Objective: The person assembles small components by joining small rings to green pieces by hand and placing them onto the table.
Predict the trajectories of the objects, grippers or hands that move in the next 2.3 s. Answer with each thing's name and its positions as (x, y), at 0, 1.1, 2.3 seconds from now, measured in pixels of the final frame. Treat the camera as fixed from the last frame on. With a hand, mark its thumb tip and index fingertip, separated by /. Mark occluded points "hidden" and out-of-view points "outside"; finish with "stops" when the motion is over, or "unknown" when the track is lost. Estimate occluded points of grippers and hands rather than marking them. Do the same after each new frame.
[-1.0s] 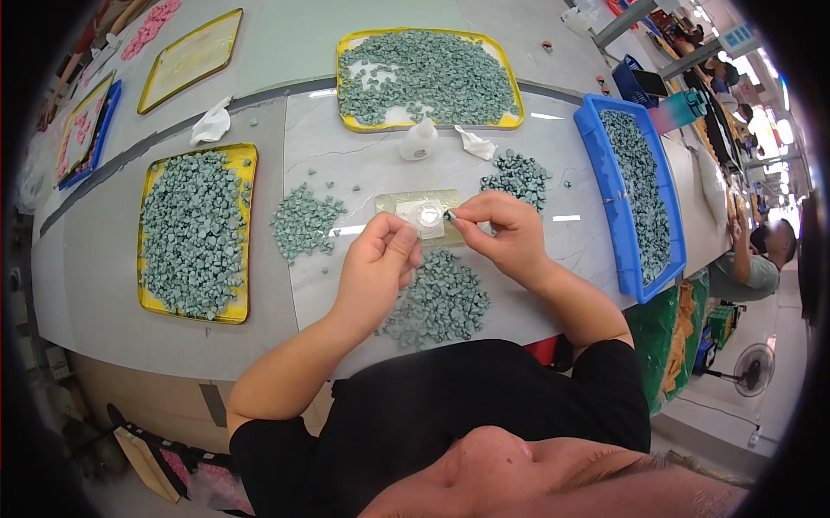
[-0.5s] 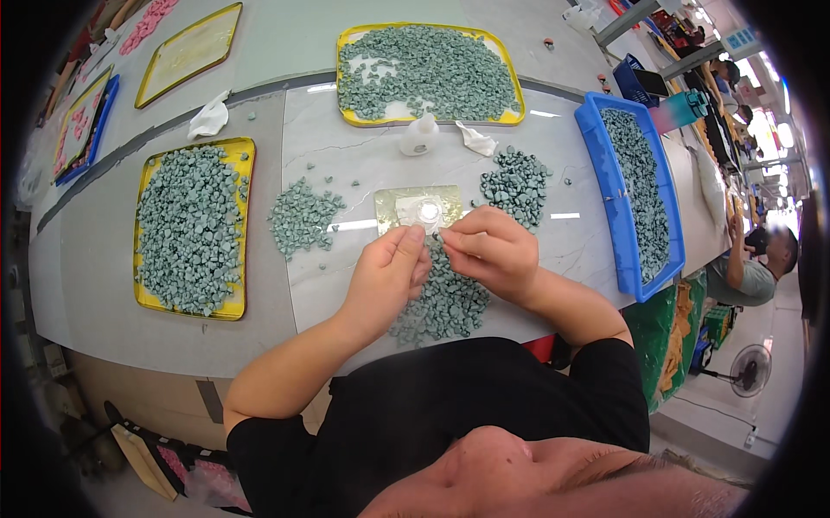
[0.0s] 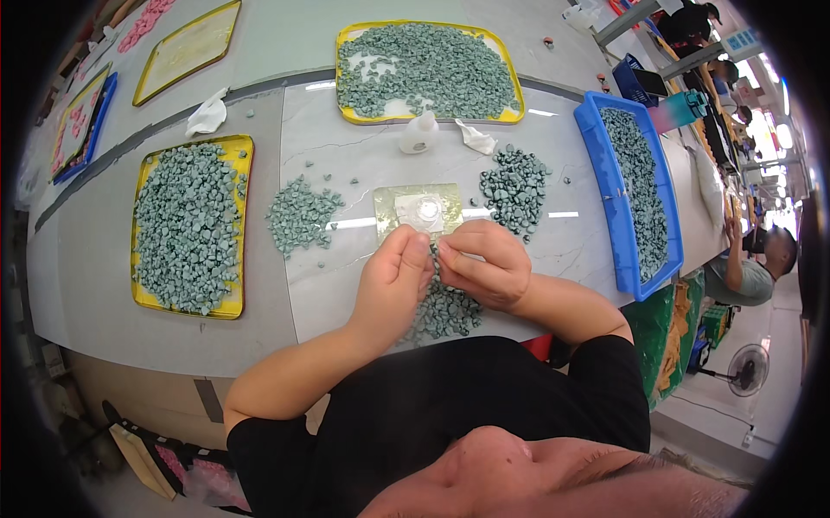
right hand: (441, 262)/(443, 248) (449, 246)/(448, 229) (453, 247)/(451, 226)

